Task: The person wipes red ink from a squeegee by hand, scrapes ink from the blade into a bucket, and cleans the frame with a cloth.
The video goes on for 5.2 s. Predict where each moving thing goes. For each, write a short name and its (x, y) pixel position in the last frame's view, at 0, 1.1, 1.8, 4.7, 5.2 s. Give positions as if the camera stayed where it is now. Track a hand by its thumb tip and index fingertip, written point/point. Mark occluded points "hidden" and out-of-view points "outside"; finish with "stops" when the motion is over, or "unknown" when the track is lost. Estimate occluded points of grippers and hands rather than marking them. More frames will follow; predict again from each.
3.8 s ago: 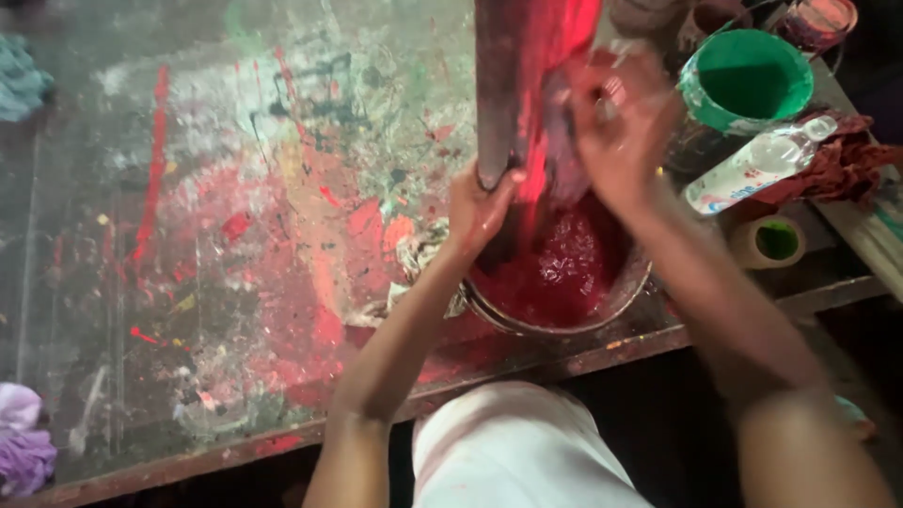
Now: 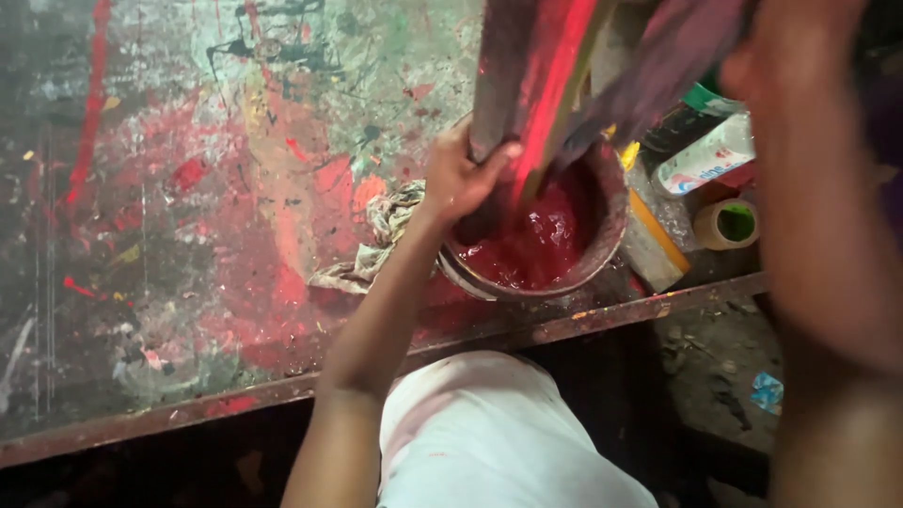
long red-stained squeegee: (533, 78) (535, 25) (527, 14) (552, 14) (533, 19)
dark wet cloth: (656, 71) hidden (567, 67) (589, 93) (570, 106)
left hand: (518, 146)/(502, 122) (509, 140)/(491, 111) (506, 119)/(493, 93) (538, 148)/(525, 121) (526, 168)/(515, 141)
right hand: outside (553, 210)/(544, 206) outside outside unknown

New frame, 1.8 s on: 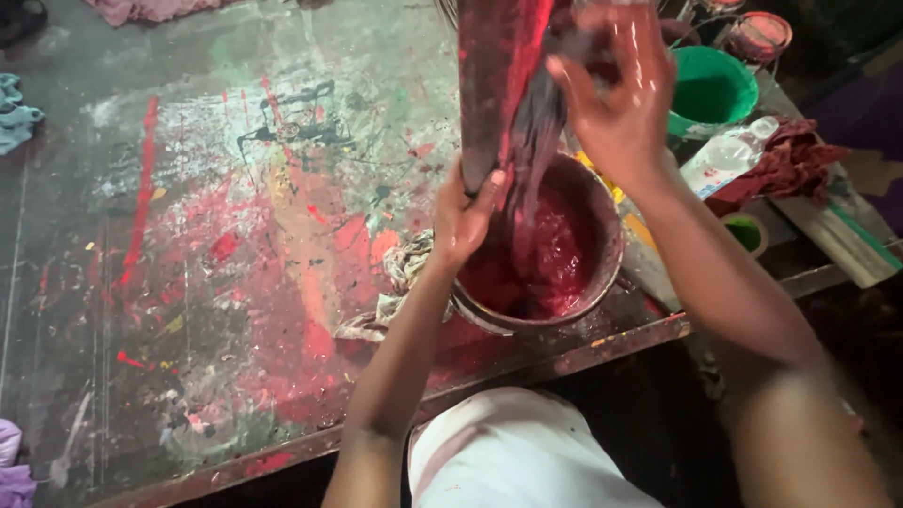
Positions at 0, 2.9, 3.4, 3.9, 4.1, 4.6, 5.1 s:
long red-stained squeegee: (505, 85) (524, 84) (510, 89) (495, 95) (468, 104) (397, 88) (372, 75)
dark wet cloth: (539, 127) (567, 142) (554, 154) (542, 164) (516, 206) (537, 251) (557, 249)
left hand: (499, 171)/(485, 150) (528, 193)/(514, 172) (521, 211)/(508, 189) (509, 202)/(495, 182) (493, 193)/(486, 194) (363, 84)/(367, 94) outside/(233, 7)
right hand: (552, 71)/(584, 39) (603, 44)/(606, 37) unknown

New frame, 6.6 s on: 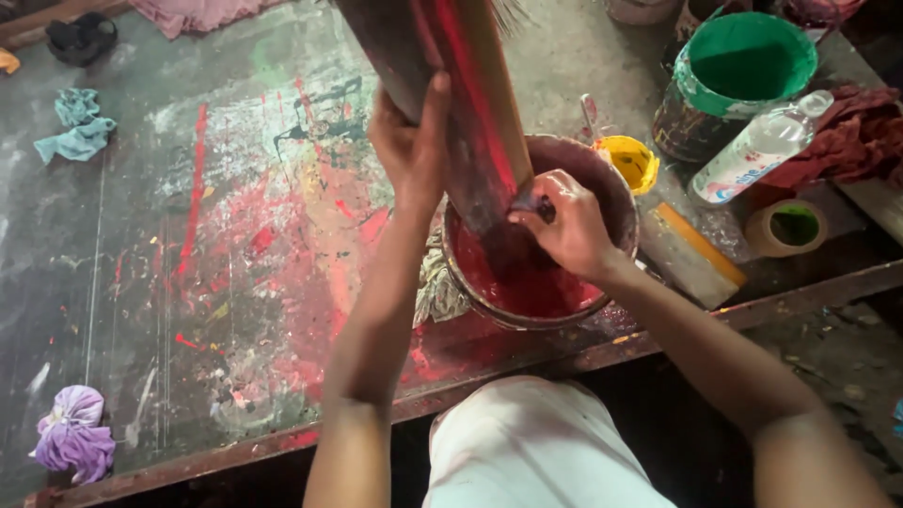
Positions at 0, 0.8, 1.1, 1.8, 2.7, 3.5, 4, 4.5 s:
long red-stained squeegee: (449, 85) (521, 73) (529, 106) (535, 101) (506, 71) (505, 81) (495, 85) (472, 93)
dark wet cloth: (525, 226) (558, 159) (587, 1) hidden (544, 187) (549, 178) (562, 183) (556, 230)
left hand: (439, 76)/(424, 62) (522, 176)/(512, 157) (529, 190)/(517, 171) (533, 197)/(520, 180) (510, 199)/(497, 178) (499, 106)/(487, 110) (480, 61)/(479, 70) (462, 87)/(454, 94)
right hand: (511, 215)/(534, 195) (557, 81)/(565, 68) outside unknown

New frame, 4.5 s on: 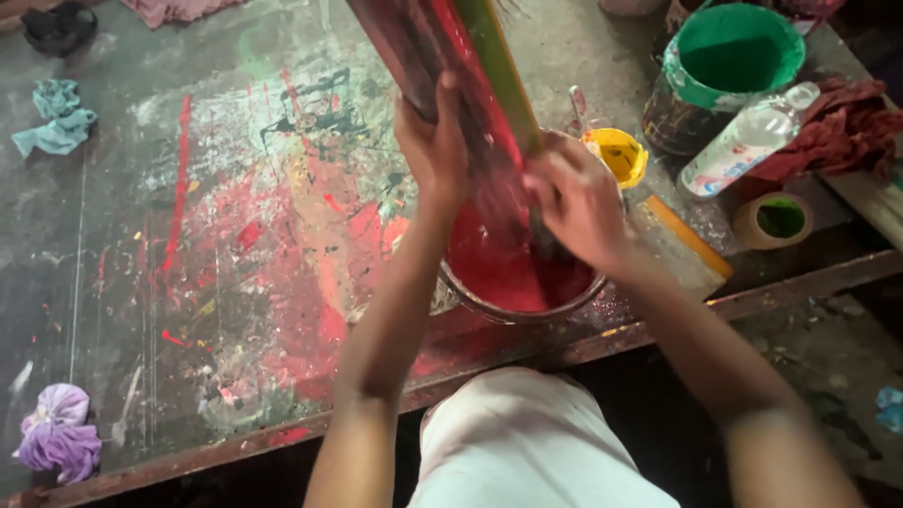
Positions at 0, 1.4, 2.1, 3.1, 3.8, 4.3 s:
long red-stained squeegee: (459, 85) (440, 98) (429, 97) (459, 95) (439, 89) (465, 68)
dark wet cloth: (543, 226) (527, 238) (550, 235) (527, 206) (564, 230) (535, 226)
left hand: (447, 78)/(440, 86) (402, 59)/(400, 64) (397, 67)/(388, 67) (461, 99)/(449, 92) (425, 74)/(411, 63) (474, 107)/(462, 100)
right hand: (536, 181)/(533, 172) (527, 202)/(508, 194) (560, 223)/(556, 221) (526, 171)/(531, 154) (576, 215)/(583, 203) (534, 197)/(531, 187)

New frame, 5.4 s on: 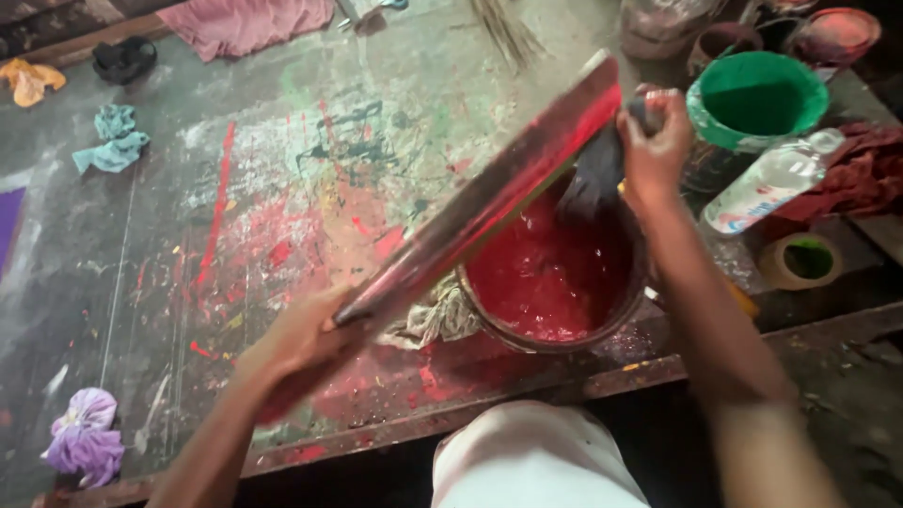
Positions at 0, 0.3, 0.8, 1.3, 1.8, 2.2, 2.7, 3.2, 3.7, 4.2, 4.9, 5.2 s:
long red-stained squeegee: (473, 205) (355, 249) (343, 221) (215, 154) (267, 115) (271, 158) (360, 295) (347, 301) (334, 306) (301, 299) (281, 299) (292, 284)
dark wet cloth: (600, 169) (579, 256) (570, 283) (571, 270) (585, 261) (598, 253) (514, 206) (556, 193) (588, 180) (591, 263) (592, 280) (547, 230)
left hand: (364, 323)/(364, 297) (258, 275)/(252, 261) (305, 213)/(290, 200) (115, 124)/(99, 102) (231, 109)/(194, 86) (334, 190)/(291, 174) (391, 302)/(395, 295) (413, 320)/(398, 303) (415, 317)/(407, 300) (373, 309)/(360, 293) (373, 297)/(358, 277) (405, 285)/(395, 270)
right hand: (619, 120)/(638, 109) (581, 236)/(578, 203) (578, 267)/(581, 257) (582, 263)/(567, 251) (590, 300)/(588, 296) (595, 248)/(591, 230) (464, 224)/(470, 215) (490, 205)/(494, 193) (562, 184)/(572, 176) (596, 257)/(586, 250) (586, 238)/(590, 235) (543, 225)/(542, 211)

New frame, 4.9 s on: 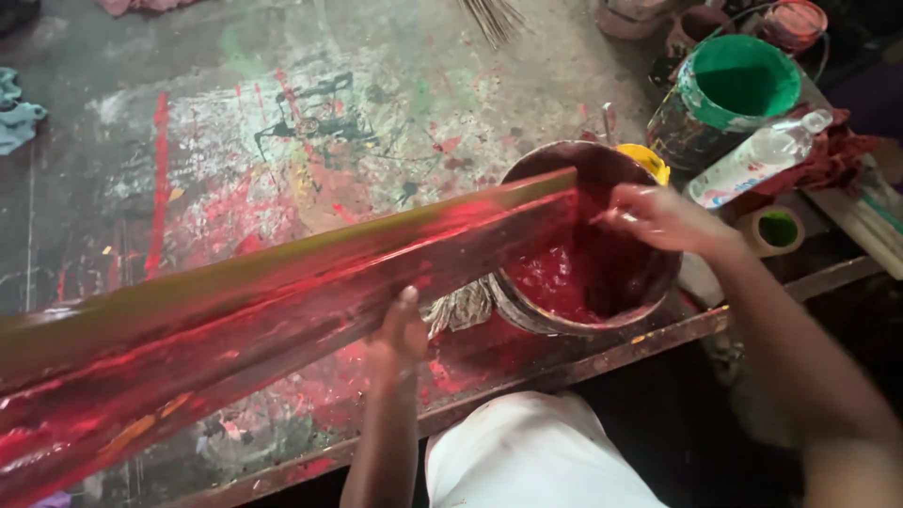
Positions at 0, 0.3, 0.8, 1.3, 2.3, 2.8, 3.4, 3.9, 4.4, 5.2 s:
long red-stained squeegee: (303, 303) (316, 286) (298, 279) (322, 250) (318, 210) (249, 133) (532, 164) (560, 142) (535, 182) (454, 285)
dark wet cloth: (618, 261) (593, 213) (560, 236) (577, 231) (591, 255) (594, 247) (574, 234) (598, 206) (576, 218) (602, 213)
left hand: (408, 294)/(389, 272) (441, 278)/(431, 263) (448, 275)/(440, 271) (420, 270)/(422, 260) (325, 243)/(285, 204) (189, 153)/(58, 97) (561, 129)/(544, 86) (605, 105)/(602, 64) (554, 161)/(555, 107) (473, 273)/(467, 216)
right hand: (612, 219)/(613, 215) (589, 208)/(588, 193) (562, 226)/(542, 212) (573, 210)/(557, 199) (614, 240)/(613, 242) (599, 245)/(595, 230) (576, 230)/(580, 215) (627, 154)/(628, 153) (611, 149)/(619, 148) (630, 117)/(637, 102)

